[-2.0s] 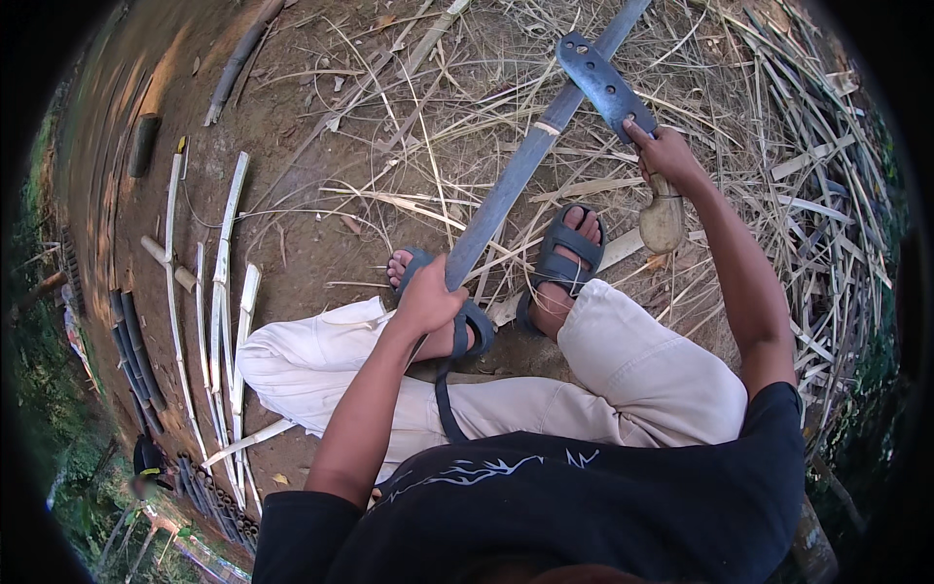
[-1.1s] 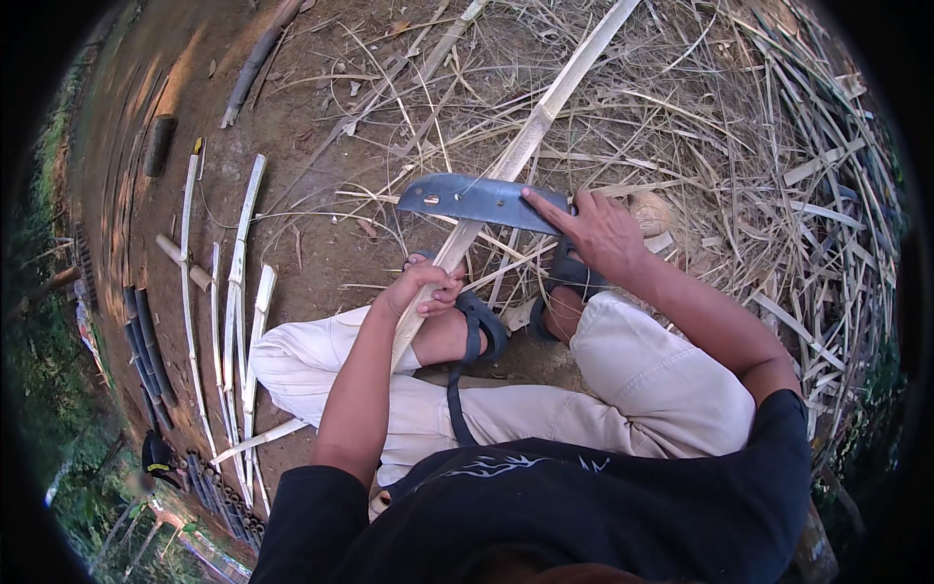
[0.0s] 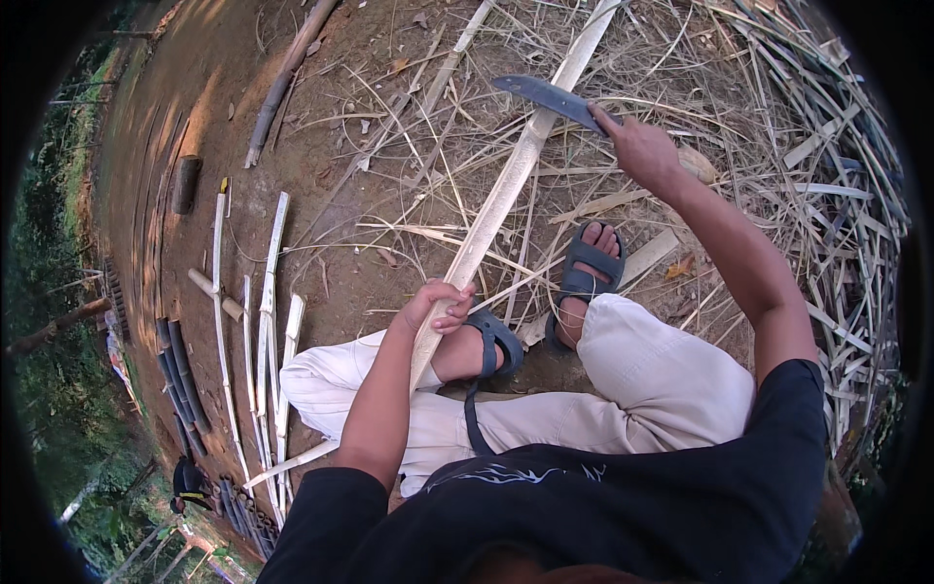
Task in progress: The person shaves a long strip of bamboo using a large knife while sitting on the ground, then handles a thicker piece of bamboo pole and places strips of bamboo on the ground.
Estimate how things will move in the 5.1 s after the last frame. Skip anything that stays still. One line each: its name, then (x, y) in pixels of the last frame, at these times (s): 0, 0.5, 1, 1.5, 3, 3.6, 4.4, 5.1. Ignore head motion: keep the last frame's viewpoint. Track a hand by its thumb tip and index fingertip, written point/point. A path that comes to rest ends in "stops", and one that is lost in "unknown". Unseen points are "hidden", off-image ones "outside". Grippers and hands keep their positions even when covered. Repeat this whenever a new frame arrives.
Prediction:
large knife with perforated blade and wooden handle: (587, 114) (562, 164) (548, 185) (551, 161) (553, 183) (531, 183) (601, 122) (523, 226)
long bamboo strip, dark outside and pale inside: (504, 197) (504, 197) (501, 207) (501, 206) (498, 222) (498, 221) (492, 206) (500, 194)
left hand: (463, 296)/(466, 293) (466, 290)/(470, 293) (470, 285)/(473, 290) (470, 285)/(472, 292) (457, 303)/(468, 328) (479, 276)/(479, 299) (479, 258)/(477, 282) (477, 254)/(479, 281)
right hand: (624, 142)/(593, 109) (604, 193)/(571, 155) (598, 205)/(559, 173) (594, 167)/(561, 140) (586, 207)/(551, 177) (574, 203)/(540, 171) (639, 153)/(613, 113) (571, 208)/(570, 201)

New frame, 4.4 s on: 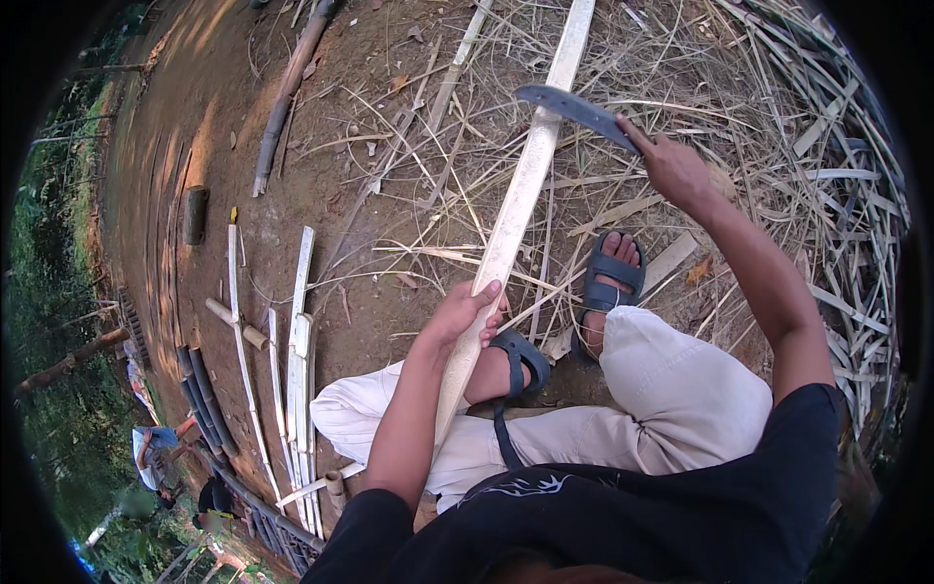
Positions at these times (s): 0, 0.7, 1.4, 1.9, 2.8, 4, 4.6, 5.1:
large knife with perforated blade and wooden handle: (613, 128) (543, 244) (560, 213) (597, 143) (605, 122) (589, 144) (558, 202) (570, 183)
long bamboo strip, dark outside and pale inside: (511, 226) (518, 214) (507, 256) (517, 251) (511, 275) (517, 240) (487, 307) (498, 310)
left hand: (502, 281)/(502, 305) (501, 276)/(504, 303) (499, 298)/(499, 320) (479, 347)/(481, 372) (445, 442)/(448, 464) (545, 241)/(508, 229) (483, 343)/(460, 318) (491, 332)/(474, 320)
right hand: (653, 158)/(624, 119) (591, 222)/(589, 214) (603, 193)/(604, 187) (626, 150)/(629, 147) (633, 143)/(635, 140) (615, 165)/(616, 154) (599, 208)/(598, 198) (607, 190)/(608, 185)

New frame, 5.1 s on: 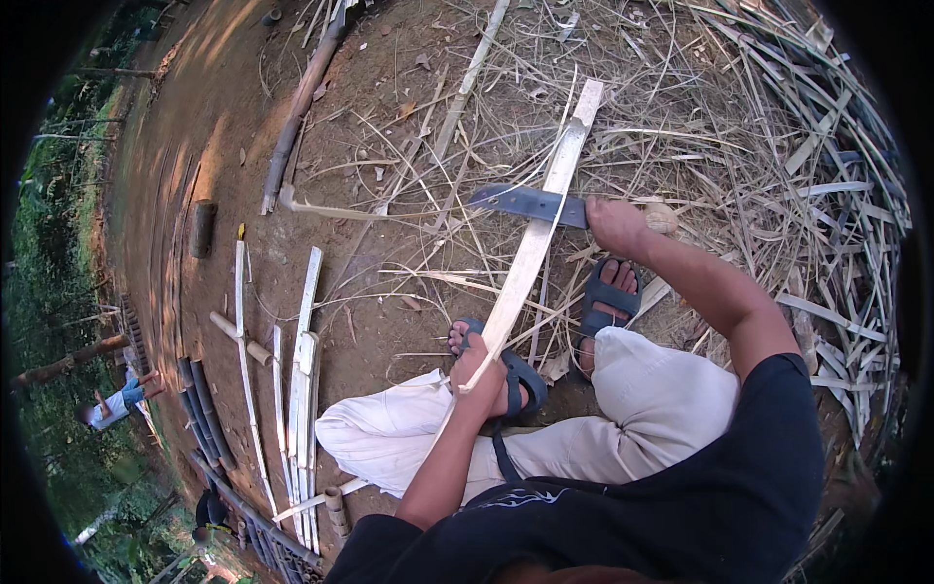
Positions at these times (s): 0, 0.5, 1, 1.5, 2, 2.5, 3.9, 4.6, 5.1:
large knife with perforated blade and wooden handle: (566, 210) (590, 182) (608, 159) (605, 172) (606, 154) (696, 120) (633, 36) outside outside
long bamboo strip, dark outside and pale inside: (496, 333) (498, 326) (507, 317) (507, 316) (488, 309) (478, 305) (495, 251) (497, 233) (522, 220)
left hand: (490, 354)/(474, 342) (496, 357)/(468, 327) (506, 347)/(488, 340) (502, 352)/(483, 343) (464, 393)/(441, 380) (444, 419)/(423, 404) (474, 343)/(480, 343) (476, 361)/(476, 355) (489, 362)/(476, 361)
right hand: (601, 216)/(602, 212) (619, 201)/(621, 194) (626, 183)/(628, 182) (627, 191)/(626, 187) (635, 172)/(632, 165) (684, 140)/(690, 147) (597, 46)/(623, 66) outside outside

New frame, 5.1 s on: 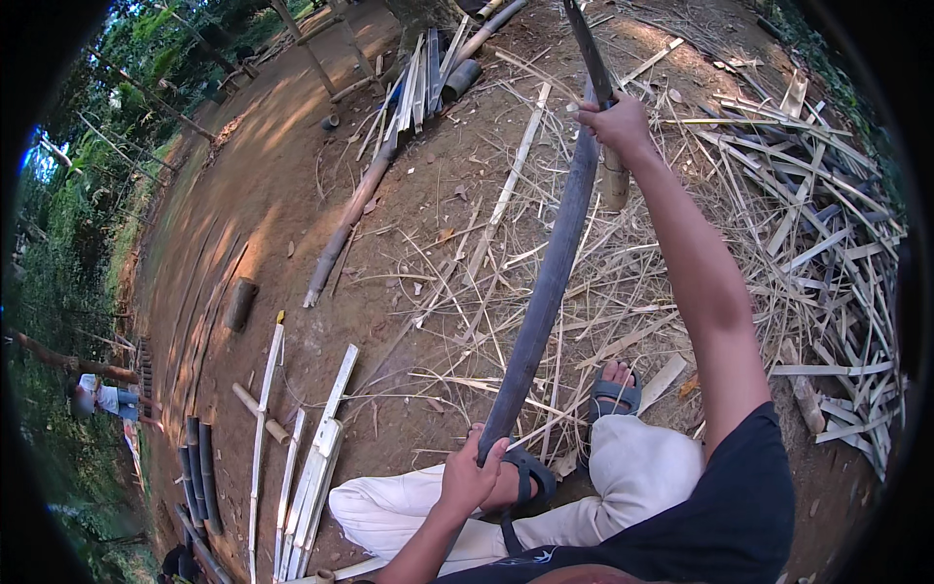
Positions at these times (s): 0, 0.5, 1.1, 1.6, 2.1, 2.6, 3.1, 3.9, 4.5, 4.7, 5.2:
large knife with perforated blade and wooden handle: (601, 85) (660, 57) (819, 239) (693, 247) (581, 238) (521, 372) (555, 337) (594, 369) (591, 350) (591, 352) (626, 261)
long bamboo strip, dark outside and pale inside: (537, 324) (581, 293) (537, 298) (523, 317) (516, 354) (491, 340) (522, 387) (529, 417) (532, 408) (533, 409) (528, 403)
left hand: (505, 445)/(493, 447) (516, 461)/(499, 456) (483, 449)/(478, 450) (519, 348)/(516, 351) (477, 450)/(483, 475) (473, 446)/(470, 456) (487, 482)/(480, 498) (496, 485)/(486, 501) (496, 484)/(485, 501) (495, 489)/(482, 505) (471, 514)/(458, 538)
right hand: (576, 117)/(589, 101) (630, 67)/(650, 80) (816, 212)/(806, 227) (689, 235)/(680, 236) (612, 278)/(606, 226) (566, 370)/(570, 356) (589, 341)/(595, 331) (621, 375)/(625, 360) (619, 362)/(626, 357) (621, 354)/(626, 348) (642, 279)/(649, 279)

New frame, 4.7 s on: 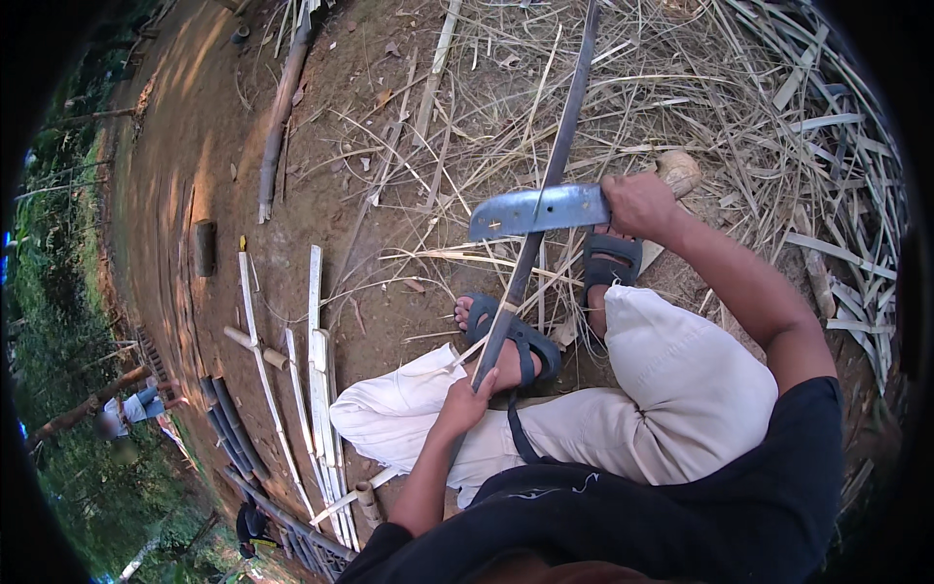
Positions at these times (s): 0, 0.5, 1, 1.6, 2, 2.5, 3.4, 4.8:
large knife with perforated blade and wooden handle: (578, 206) (609, 93) (626, 69) (596, 90) (623, 74) (642, 22) (642, 22) (536, 117)
long bamboo strip, dark outside and pale inside: (521, 274) (514, 267) (503, 279) (509, 291) (501, 279) (461, 212) (493, 178) (410, 206)
left hand: (495, 374)/(486, 391) (474, 406)/(467, 434) (435, 464)/(428, 479) (449, 462)/(441, 480) (449, 458)/(444, 481) (452, 462)/(445, 477) (453, 462)/(446, 473) (429, 347)/(416, 324)
right hand: (615, 204)/(620, 196) (629, 115)/(638, 116) (642, 96)/(646, 97) (624, 105)/(626, 102) (621, 96)/(637, 103) outside outside (583, 181)/(590, 153)

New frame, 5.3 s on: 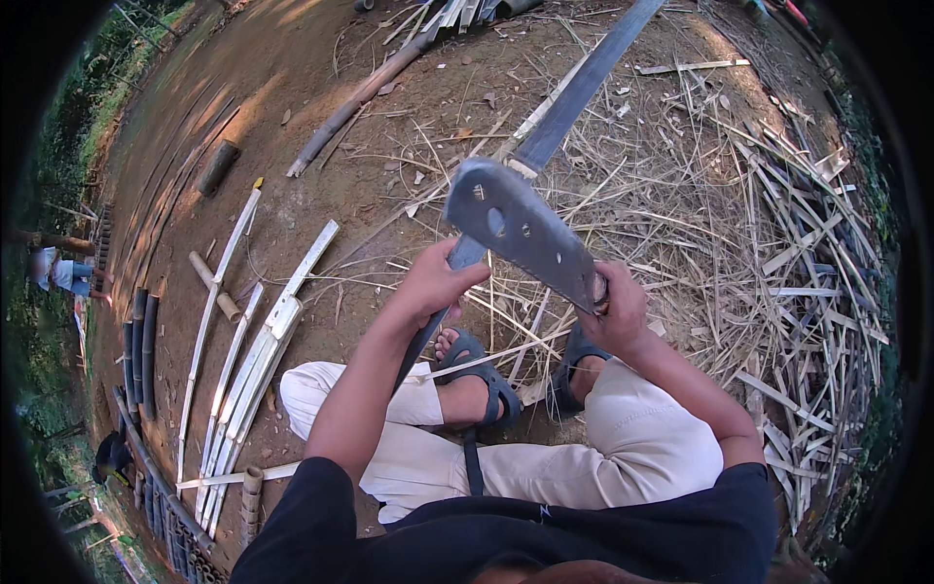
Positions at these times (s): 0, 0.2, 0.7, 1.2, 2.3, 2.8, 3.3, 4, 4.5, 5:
large knife with perforated blade and wooden handle: (555, 255) (524, 266) (554, 262) (609, 195) (637, 169) (642, 157) (632, 145) (609, 204) (663, 147) (630, 165)
long bamboo strip, dark outside and pale inside: (522, 164) (519, 198) (532, 218) (500, 256) (479, 291) (496, 308) (506, 279) (490, 286) (506, 295) (497, 293)
left hand: (485, 271)/(476, 265) (482, 281)/(482, 273) (499, 307)/(494, 301) (457, 369)/(451, 369) (401, 497)/(389, 490) (414, 485)/(405, 470) (471, 357)/(418, 304) (489, 319)/(471, 311) (500, 325)/(487, 319) (488, 337)/(476, 330)
right hand: (579, 298)/(592, 267) (567, 299)/(569, 270) (602, 277)/(604, 254) (641, 234)/(649, 218) (645, 208)/(654, 196) (583, 203)/(597, 214) (569, 188)/(584, 189) (624, 258)/(632, 241) (667, 197)/(676, 187) (653, 188)/(660, 178)

